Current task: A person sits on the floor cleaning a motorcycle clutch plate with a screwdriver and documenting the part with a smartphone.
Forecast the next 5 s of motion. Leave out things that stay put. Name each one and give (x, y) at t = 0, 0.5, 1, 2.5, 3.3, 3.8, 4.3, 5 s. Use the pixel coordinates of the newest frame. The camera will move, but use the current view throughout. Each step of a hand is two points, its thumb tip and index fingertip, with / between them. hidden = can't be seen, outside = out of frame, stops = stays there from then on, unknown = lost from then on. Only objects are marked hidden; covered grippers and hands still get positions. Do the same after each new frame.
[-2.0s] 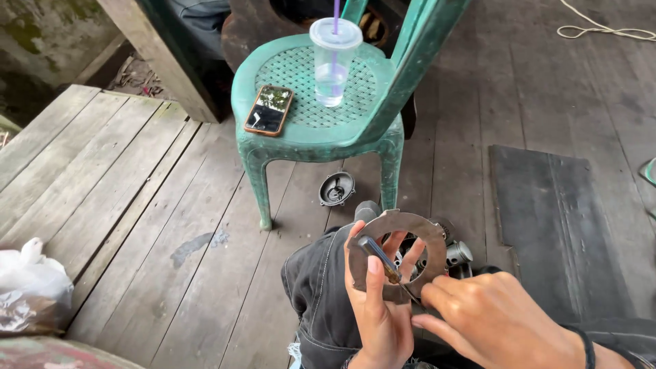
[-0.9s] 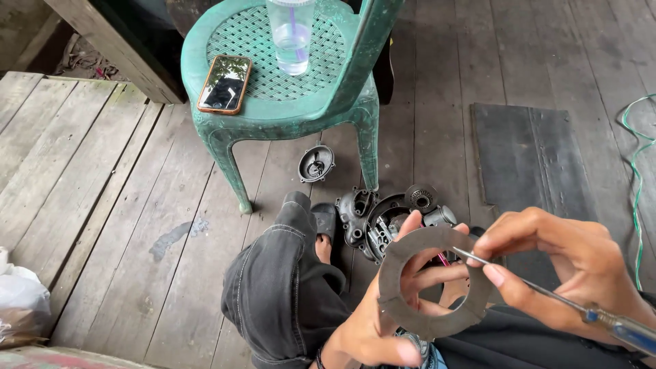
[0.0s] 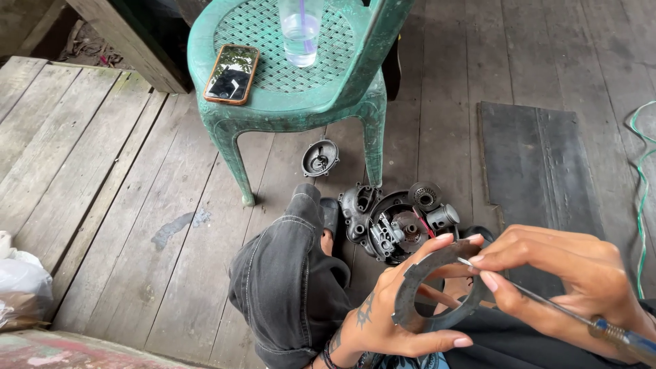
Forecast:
metal ring clutch plate: (441, 286) (440, 282) (419, 295) (451, 240) (459, 245) (449, 251) stops
blue-handled screwdriver: (592, 324) (584, 313) (620, 273) (571, 279) (580, 288) (559, 288) stops
smartphone in orange case: (232, 74) (232, 74) (232, 74) (294, 61) (292, 56) (294, 58) (299, 48) (299, 44)
left hand: (465, 343)/(451, 234) (465, 341)/(446, 228) (421, 307)/(391, 239) (273, 79)/(291, 31) (270, 60)/(253, 16) (280, 48)/(278, 34) (278, 54)/(277, 26) (285, 63)/(283, 44)
right hand: (496, 287)/(489, 271) (491, 280)/(487, 268) (546, 226)/(491, 215) (495, 229)/(503, 258) (498, 238)/(498, 263) (482, 246)/(490, 265) (478, 246)/(491, 263) (479, 246)/(483, 266)

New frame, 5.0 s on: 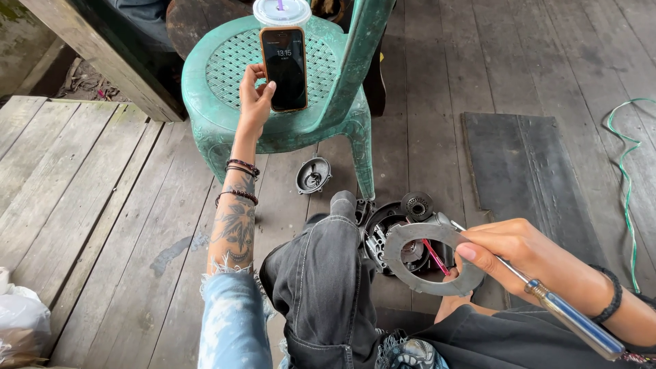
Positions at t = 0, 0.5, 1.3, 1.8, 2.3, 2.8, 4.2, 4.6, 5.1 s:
metal ring clutch plate: (435, 259) (433, 260) (433, 262) (436, 262) (446, 215) (430, 218) (463, 204) stops
blue-handled screwdriver: (537, 289) (534, 287) (531, 289) (532, 288) (535, 227) (510, 226) (564, 229) (559, 228) (556, 225)
smartphone in orange case: (285, 69) (284, 71) (284, 70) (225, 81) (228, 90) (223, 102) (280, 47) stops
clear plastic cup with purple straw: (282, 17) (282, 17) (282, 17) (282, 17) (282, 17) (299, 44) (288, 16) stops
left hand: (273, 87)/(270, 70) (278, 87)/(271, 62) (271, 84)/(269, 62) (211, 86)/(208, 68) (256, 66)/(222, 48) (307, 69)/(269, 34) (301, 55)/(256, 29) (305, 51)/(261, 30) (305, 37)/(262, 22)
right hand: (463, 251)/(470, 271) (462, 251)/(466, 272) (460, 253)/(465, 274) (463, 253)/(470, 274) (476, 199)/(482, 230) (456, 202)/(466, 226) (501, 189)/(492, 226) (499, 192)/(491, 226) (496, 189)/(489, 224)

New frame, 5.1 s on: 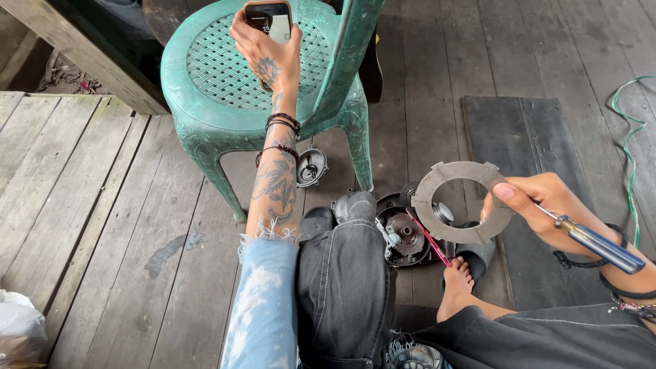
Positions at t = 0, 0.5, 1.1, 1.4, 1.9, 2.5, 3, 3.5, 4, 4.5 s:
metal ring clutch plate: (464, 202) (464, 203) (475, 199) (480, 193) (480, 193) (480, 194) (478, 192) (481, 193) (491, 183) (448, 311)
blue-handled screwdriver: (566, 223) (565, 224) (580, 223) (586, 215) (590, 216) (585, 217) (583, 214) (586, 215) (602, 211) (563, 342)
smartphone in orange case: (271, 37) (271, 38) (269, 43) (277, 50) (272, 47) (275, 49) (281, 46) (279, 47) (270, 58) (270, 58)
left hand: (293, 23)/(245, 8) (296, 27)/(244, 11) (299, 39)/(220, 29) (307, 69)/(239, 42) (297, 70)/(252, 40) (300, 69)/(254, 37) (307, 66)/(264, 39) (310, 64)/(258, 35) (273, 115)/(218, 99) (421, 332)/(397, 243)
right hand: (500, 186)/(493, 222) (500, 187)/(492, 223) (511, 182)/(503, 220) (519, 176)/(509, 213) (520, 176)/(511, 214) (516, 177)/(507, 214) (513, 175)/(506, 213) (517, 176)/(509, 213) (531, 172)/(519, 209) (490, 290)/(484, 323)

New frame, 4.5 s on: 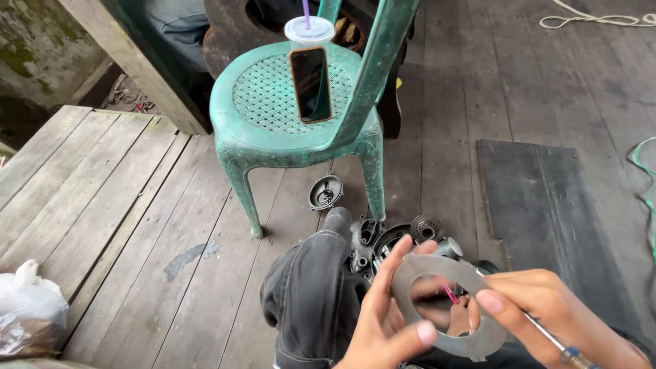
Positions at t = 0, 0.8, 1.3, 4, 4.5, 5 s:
metal ring clutch plate: (449, 306) (454, 287) (450, 290) (468, 297) (465, 286) (485, 273)
blue-handled screwdriver: (554, 340) (579, 303) (581, 321) (574, 310) (541, 284) (604, 296)
left hand: (423, 318)/(407, 244) (431, 310)/(441, 248) (432, 287)/(449, 246) unknown
right hand: (488, 290)/(483, 324) (504, 266)/(496, 265) (498, 287)/(505, 282) (511, 269)/(514, 299) (512, 267)/(508, 294) (528, 250)/(524, 286)

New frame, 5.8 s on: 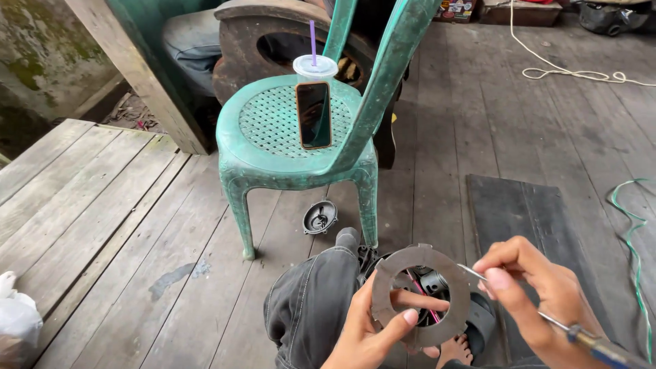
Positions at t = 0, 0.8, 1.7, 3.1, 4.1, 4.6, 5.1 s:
metal ring clutch plate: (421, 296) (407, 318) (435, 323) (443, 321) stops
blue-handled screwdriver: (572, 332) (513, 344) (556, 348) (569, 343) (563, 342) (565, 335) (561, 337)
left hand: (413, 313)/(417, 271) (401, 335)/(406, 279) (424, 338)/(435, 292) (431, 328)/(443, 292) (432, 332)/(442, 302) (437, 335)/(444, 313) (439, 337)/(444, 320)
right hand: (497, 277)/(487, 280) (447, 314)/(450, 310) (480, 318)/(477, 312) (492, 316)/(487, 311) (488, 314)/(483, 309) stops

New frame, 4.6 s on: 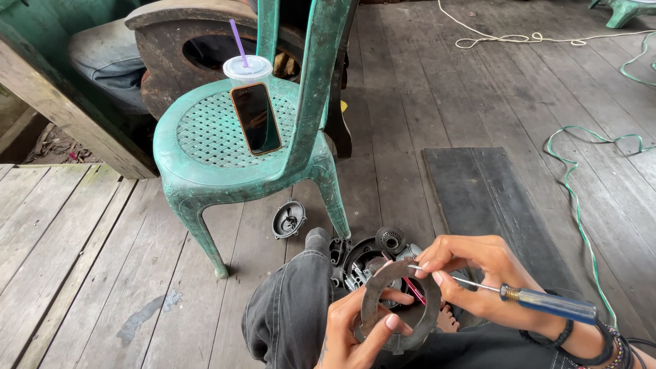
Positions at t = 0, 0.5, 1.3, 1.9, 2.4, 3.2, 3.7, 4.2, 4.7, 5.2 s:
left hand: (396, 319)/(401, 295) (398, 321)/(401, 302) stops

